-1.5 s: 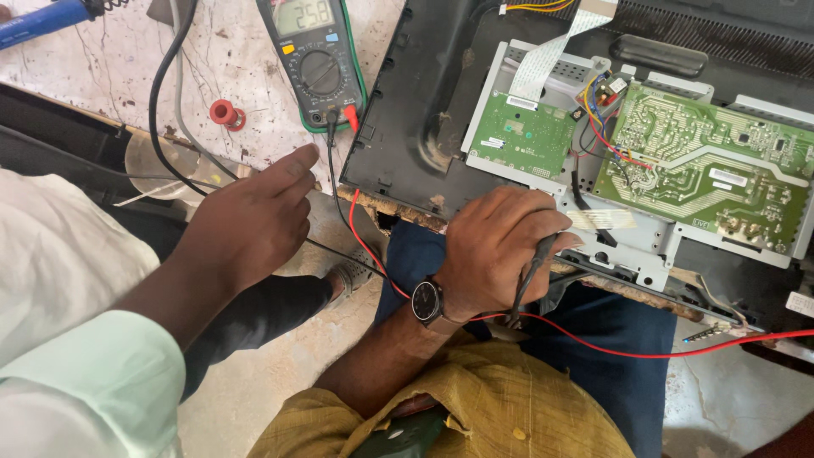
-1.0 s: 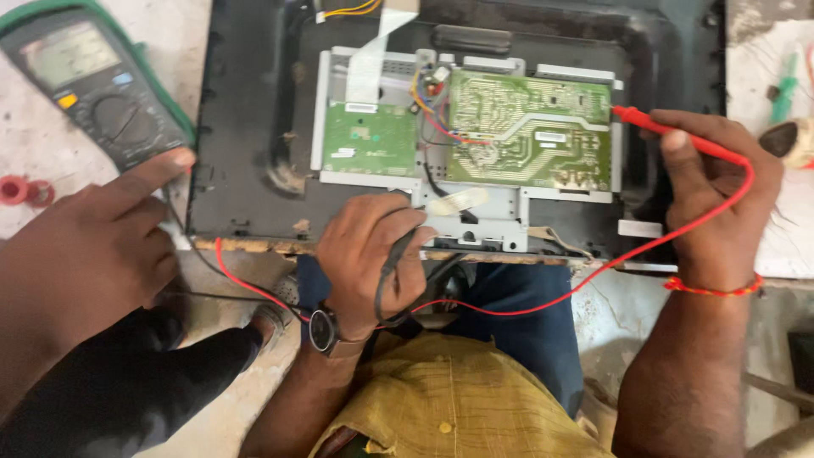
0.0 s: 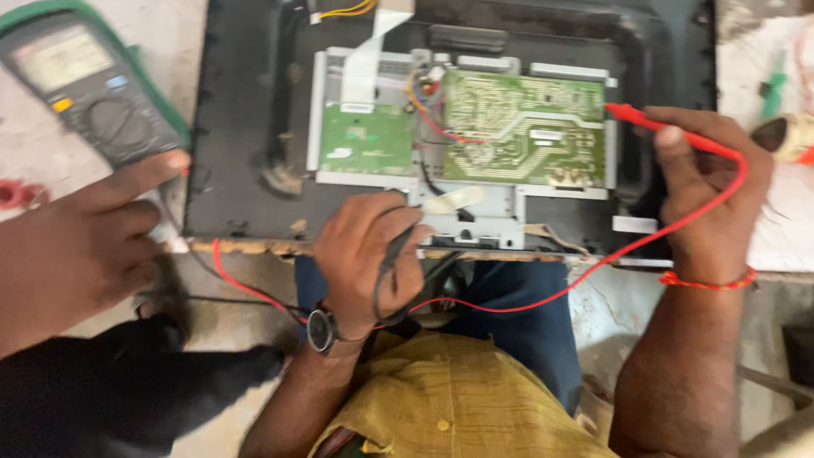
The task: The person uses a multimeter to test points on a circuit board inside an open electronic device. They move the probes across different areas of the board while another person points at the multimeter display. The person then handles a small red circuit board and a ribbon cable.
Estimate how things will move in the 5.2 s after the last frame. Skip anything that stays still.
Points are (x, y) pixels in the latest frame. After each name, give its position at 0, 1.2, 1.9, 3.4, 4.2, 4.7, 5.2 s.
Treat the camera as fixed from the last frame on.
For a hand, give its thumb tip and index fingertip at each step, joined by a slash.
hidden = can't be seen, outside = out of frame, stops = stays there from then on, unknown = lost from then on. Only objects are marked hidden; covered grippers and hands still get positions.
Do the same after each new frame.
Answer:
red multimeter probe: (661, 127) (621, 114) (599, 111) (608, 104) stops
black multimeter probe: (393, 252) (399, 252) (409, 254) (403, 255) (407, 256) (415, 257) (419, 254)
left hand: (414, 230)/(413, 219) (425, 227)/(418, 217) (435, 229)/(416, 218) (433, 229)/(418, 218) (437, 230)/(421, 217) (439, 232)/(420, 223) (443, 234)/(420, 224)
right hand: (667, 127)/(662, 114) (610, 105)/(606, 99) (595, 113)/(594, 114) (596, 96)/(592, 100) (598, 94)/(590, 100) (606, 101)/(597, 106) unknown

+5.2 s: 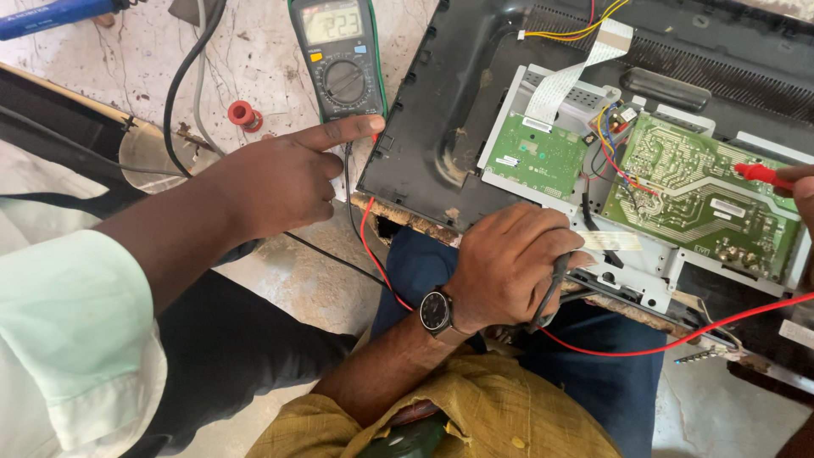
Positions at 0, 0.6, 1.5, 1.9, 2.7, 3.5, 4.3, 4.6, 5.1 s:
red multimeter probe: (799, 191) (800, 194) (811, 195) (812, 192) (807, 209) (751, 208) (770, 211) (796, 213) (799, 222)
black multimeter probe: (558, 270) (541, 267) (539, 267) (542, 265) (539, 261) (553, 267) (545, 267) (541, 263) (540, 262)
left hand: (589, 260)/(572, 242) (574, 253)/(570, 236) (576, 252)/(570, 238) (576, 249)/(572, 237) (577, 245)/(569, 231) (584, 252)/(576, 235) (581, 253)/(573, 237) (574, 249)/(571, 235) (574, 248)/(571, 234)

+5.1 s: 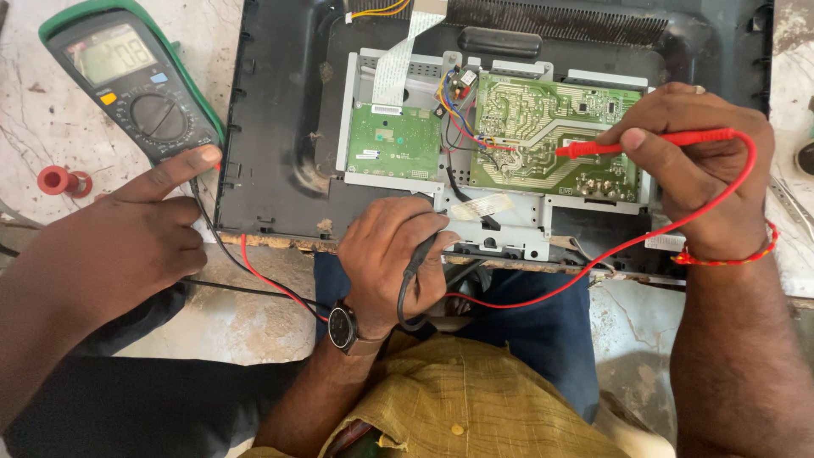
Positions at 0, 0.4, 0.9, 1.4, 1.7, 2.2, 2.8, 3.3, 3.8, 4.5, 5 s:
red multimeter probe: (644, 142) (640, 143) (632, 137) (627, 133) (630, 136) (639, 136) (647, 136) (739, 174) (753, 232) (766, 234) (746, 209)
black multimeter probe: (418, 256) (418, 257) (421, 256) (431, 254) (429, 259) (429, 258) (427, 258) (414, 259) (402, 258) (408, 253) (409, 255)
left hand: (450, 230)/(439, 218) (450, 230)/(439, 218) (452, 231)/(439, 219) (457, 231)/(438, 221) (457, 236)/(440, 225) (459, 235)/(440, 225) (453, 238)/(439, 229) (440, 241)/(435, 232) (432, 235)/(433, 231) (444, 229)/(440, 221) (445, 230)/(440, 221)
right hand: (633, 144)/(619, 149) (628, 143)/(617, 148) (636, 139)/(627, 145) (640, 125)/(624, 142) (652, 124)/(627, 135) (654, 127)/(630, 139) (640, 132)/(626, 138) (729, 176)/(716, 159) (746, 229)/(758, 225) (769, 231)/(757, 219) (735, 204)/(739, 191)

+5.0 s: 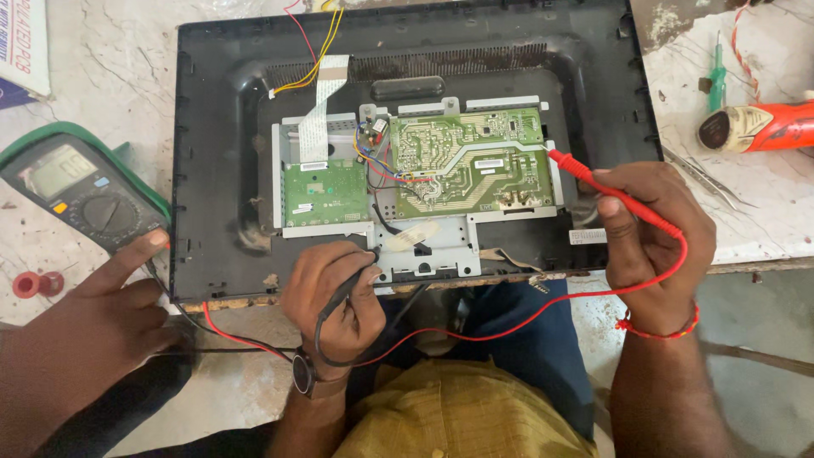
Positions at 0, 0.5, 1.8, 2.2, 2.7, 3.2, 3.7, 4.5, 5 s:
red multimeter probe: (610, 193) (597, 200) (613, 167) (523, 114) (521, 114) (514, 117) (537, 106) (529, 107) (519, 120)
black multimeter probe: (342, 291) (340, 295) (346, 294) (344, 296) (345, 296) (339, 297) (360, 290) (358, 291) (350, 294)
right hand: (598, 191)/(603, 179) (591, 192)/(589, 190) (605, 165)/(606, 156) (509, 121)/(514, 113) (505, 119)/(510, 113) (501, 121)/(505, 118) (536, 107)/(539, 114) (522, 105)/(528, 109) (503, 124)/(507, 122)

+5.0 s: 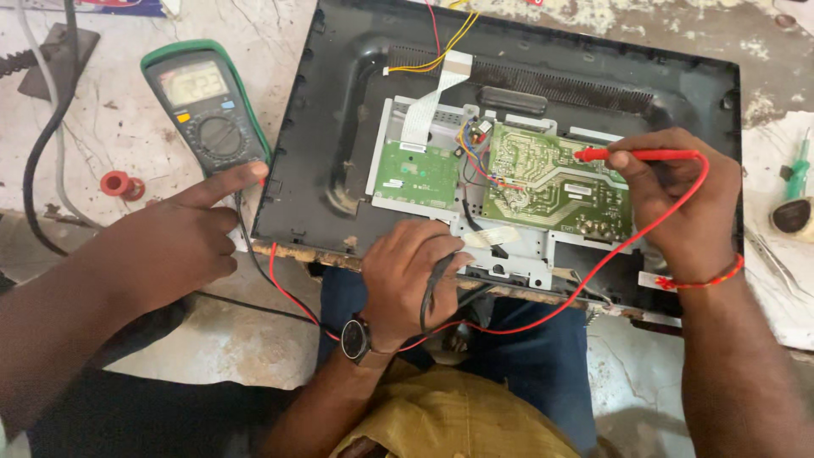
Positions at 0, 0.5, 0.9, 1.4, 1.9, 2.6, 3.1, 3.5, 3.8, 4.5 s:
right hand: (614, 155)/(618, 154) (616, 157)/(619, 157) (621, 153)/(625, 152) (627, 144)/(627, 149) (626, 142)/(627, 147) (627, 142)/(628, 149) (625, 148)/(631, 149) stops

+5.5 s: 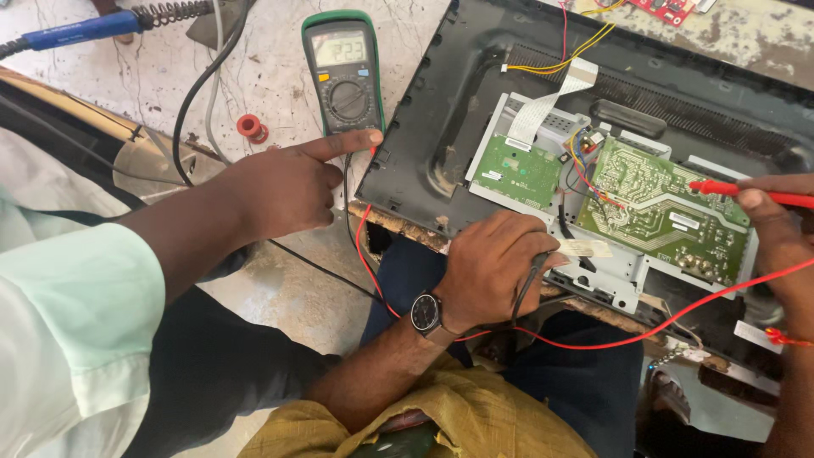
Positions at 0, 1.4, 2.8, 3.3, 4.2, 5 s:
red multimeter probe: (753, 193) (759, 200) outside (767, 135) stops
right hand: (745, 200)/(749, 200) (738, 194)/(742, 198) outside outside outside/(612, 453) (709, 181)/(696, 179)

